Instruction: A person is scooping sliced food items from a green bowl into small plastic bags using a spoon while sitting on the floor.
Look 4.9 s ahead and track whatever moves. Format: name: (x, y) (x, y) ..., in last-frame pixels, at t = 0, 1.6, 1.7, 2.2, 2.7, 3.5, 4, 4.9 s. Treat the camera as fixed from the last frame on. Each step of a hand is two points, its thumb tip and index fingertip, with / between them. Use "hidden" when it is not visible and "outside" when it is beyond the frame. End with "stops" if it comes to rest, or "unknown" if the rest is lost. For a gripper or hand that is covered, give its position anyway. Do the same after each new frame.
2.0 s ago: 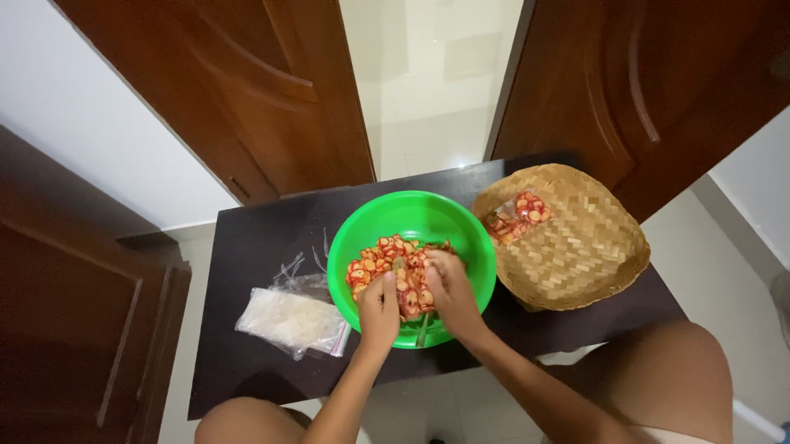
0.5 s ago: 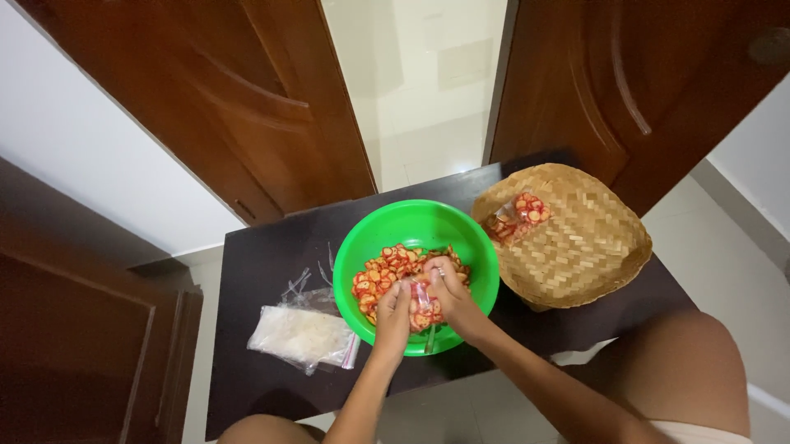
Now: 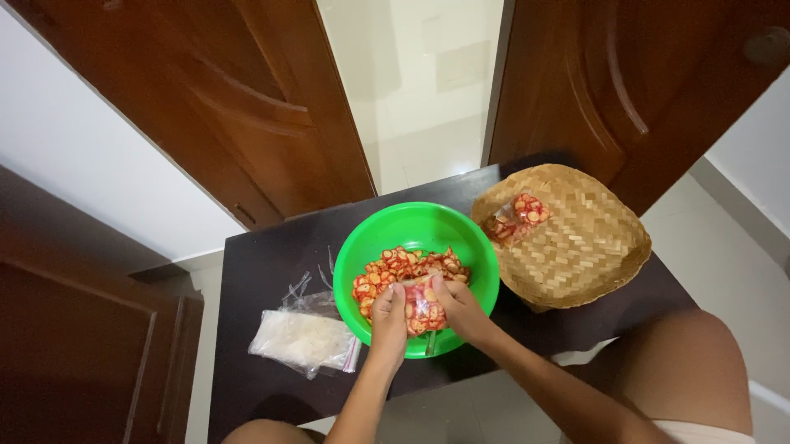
clear plastic bag packed with red slices: (423, 306) (552, 220) (561, 233) (523, 253) (528, 260) stops
left hand: (395, 288)/(414, 287) (383, 289)/(407, 291) (382, 289)/(404, 292) (378, 288)/(399, 294) (344, 305)/(346, 302) (317, 349)/(320, 347) (303, 332)/(304, 333) (306, 332)/(303, 312)
right hand: (434, 274)/(435, 314) (552, 230)/(589, 206) (568, 235)/(591, 226) (527, 268)/(532, 238) (470, 308)/(462, 297) (434, 356)/(439, 350) (440, 357)/(444, 350) (444, 356)/(442, 343)

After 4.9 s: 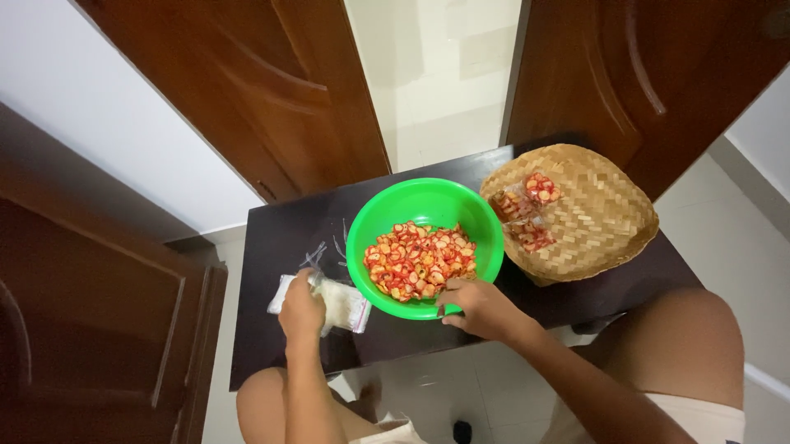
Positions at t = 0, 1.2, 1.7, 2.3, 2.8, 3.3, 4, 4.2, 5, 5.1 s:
small clear plastic bag: hidden hidden (338, 302) (330, 320) (304, 288) (233, 276) (236, 289) (257, 284) (370, 256) (389, 265)
left hand: (316, 296)/(313, 277) (354, 318)/(353, 315) (347, 301)/(351, 304) (325, 290)/(332, 291) (284, 267)/(290, 277) (187, 288)/(196, 297) (235, 283)/(215, 282) (251, 280)/(227, 277) (355, 259)/(334, 243) (380, 264)/(361, 249)
right hand: (444, 325)/(443, 313) (443, 316)/(449, 315) (446, 323)/(444, 310) (385, 326)/(364, 298) (359, 271)/(361, 270) (372, 251)/(370, 251) (343, 305)/(340, 306) (347, 310)/(346, 307) (415, 266)/(412, 242) (427, 262)/(429, 228)

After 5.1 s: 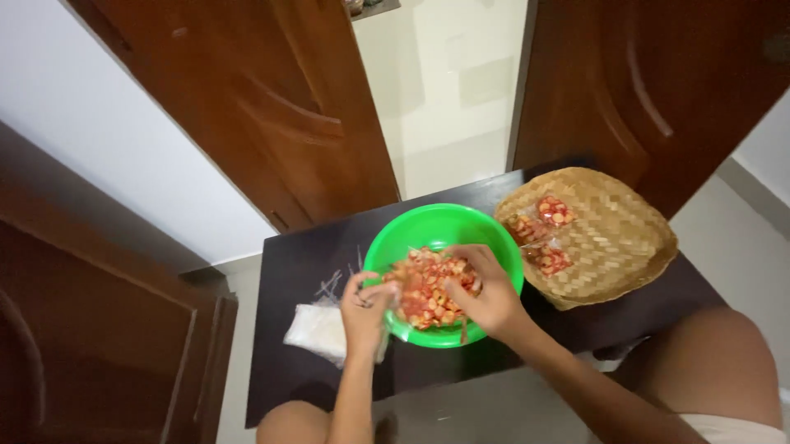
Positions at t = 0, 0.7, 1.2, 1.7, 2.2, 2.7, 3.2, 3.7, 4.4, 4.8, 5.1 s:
small clear plastic bag: (405, 290) (452, 295) (450, 293) (448, 295) (454, 284) (450, 279) (446, 282) (446, 290) (442, 299) (431, 296) (417, 298)
left hand: (396, 289)/(376, 274) (445, 313)/(431, 289) (445, 312)/(429, 290) (442, 306)/(422, 277) (443, 311)/(413, 259) (428, 298)/(431, 289) (417, 288)/(414, 276) (420, 310)/(392, 262) (419, 292)/(406, 265) (393, 289)/(411, 269) (382, 282)/(389, 268)
right hand: (445, 285)/(446, 252) (478, 280)/(475, 267) (478, 282)/(476, 261) (481, 279)/(483, 259) (496, 264)/(498, 259) (485, 276)/(486, 251) (472, 293)/(480, 251) (470, 301)/(477, 275) (451, 324)/(449, 311) (448, 337)/(440, 317) (447, 340)/(437, 319)

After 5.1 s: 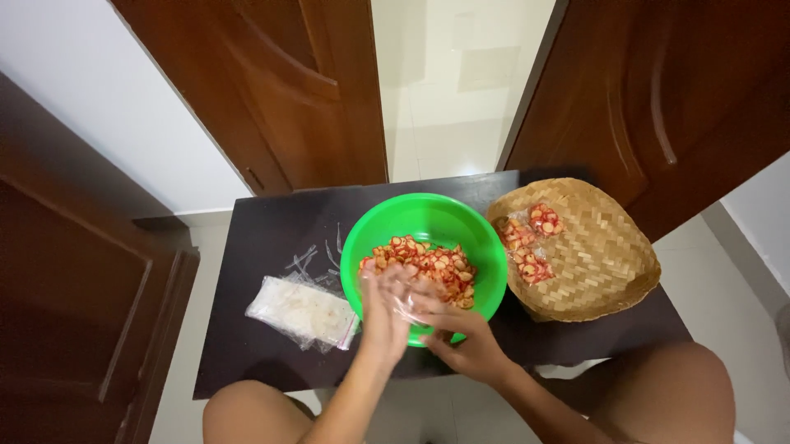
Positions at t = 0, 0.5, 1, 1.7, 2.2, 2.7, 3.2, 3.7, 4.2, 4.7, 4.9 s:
small clear plastic bag: (400, 294) (360, 279) (348, 277) (352, 278) (354, 277) (346, 321) (354, 333) (371, 292) (390, 280) (385, 275) (383, 276)
metal spoon: hidden hidden (460, 294) (468, 275) (463, 290) (469, 305) (462, 302) (458, 296) (452, 282) (476, 278) (473, 274)
left hand: (365, 272)/(374, 257) (309, 270)/(334, 260) (294, 270)/(320, 258) (297, 270)/(323, 259) (301, 269)/(327, 257) (298, 312)/(323, 291) (306, 325)/(341, 299) (319, 280)/(353, 260) (323, 255)/(350, 240) (319, 257)/(344, 241) (319, 260)/(347, 242)
right hand: (427, 342)/(419, 319) (436, 356)/(429, 334) (476, 278)/(474, 288) (492, 273)/(480, 273) (481, 275)/(469, 282) (486, 316)/(482, 305) (482, 319)/(476, 308) (476, 289)/(467, 293) (482, 269)/(468, 278) (519, 266)/(503, 271) (519, 262)/(502, 267)

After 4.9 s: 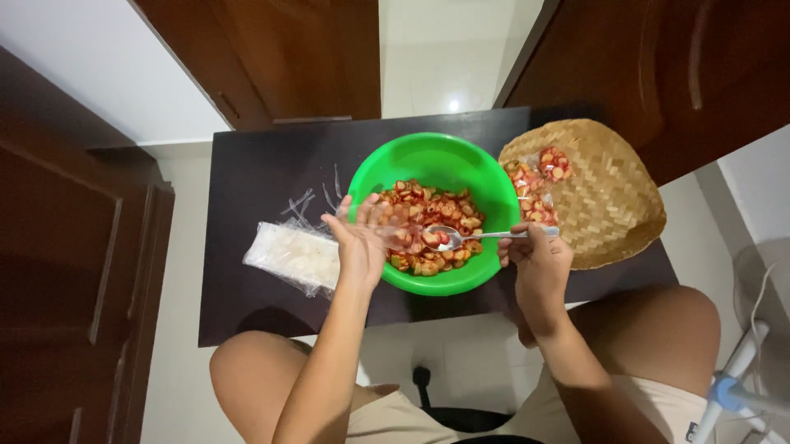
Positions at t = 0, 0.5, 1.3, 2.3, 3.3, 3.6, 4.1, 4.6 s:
small clear plastic bag: (388, 234) (392, 228) (397, 223) (420, 241) (413, 249) (410, 248) (391, 237) (373, 233)
metal spoon: (485, 236) (465, 232) (449, 235) (456, 237) (444, 245) (445, 245) (425, 263) (492, 236)
left hand: (320, 218)/(348, 198) (330, 221)/(357, 201) (350, 223)/(381, 195) (364, 235)/(414, 226) (362, 234)/(372, 208) (364, 234)/(379, 211) (340, 227)/(370, 220) (322, 222)/(352, 218)
right hand: (533, 224)/(515, 229) (511, 224)/(494, 227) (485, 231)/(467, 231) (493, 233)/(480, 236) (476, 241)/(461, 244) (473, 242)/(457, 244) (444, 275)/(432, 267) (538, 244)/(512, 260)

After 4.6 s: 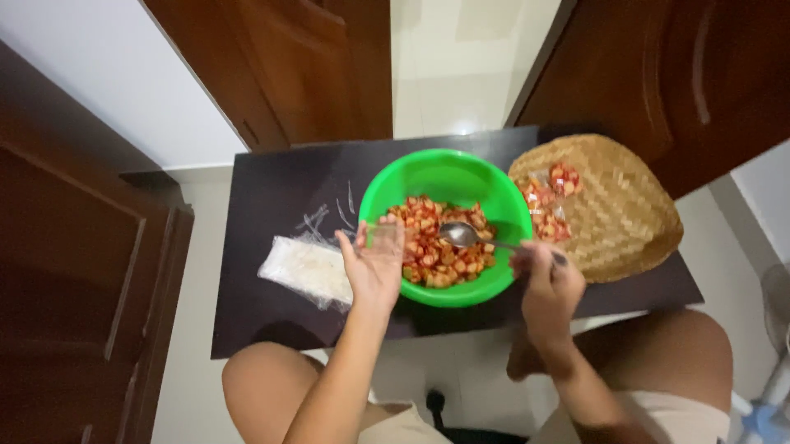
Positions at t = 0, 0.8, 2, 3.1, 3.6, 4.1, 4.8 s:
small clear plastic bag: (381, 243) (380, 242) (405, 249) (359, 241) stops
metal spoon: (496, 243) (477, 256) (455, 270) (505, 212) (462, 234) (505, 203) (465, 228)
left hand: (333, 232)/(361, 229) (329, 228)/(359, 225) (355, 239)/(387, 227) (305, 236)/(339, 222) stops
right hand: (541, 249)/(516, 265) (506, 241)/(491, 249) (476, 272)/(465, 268) (508, 199)/(504, 217) (461, 222)/(460, 237) (504, 192)/(507, 210) (465, 211)/(468, 241)

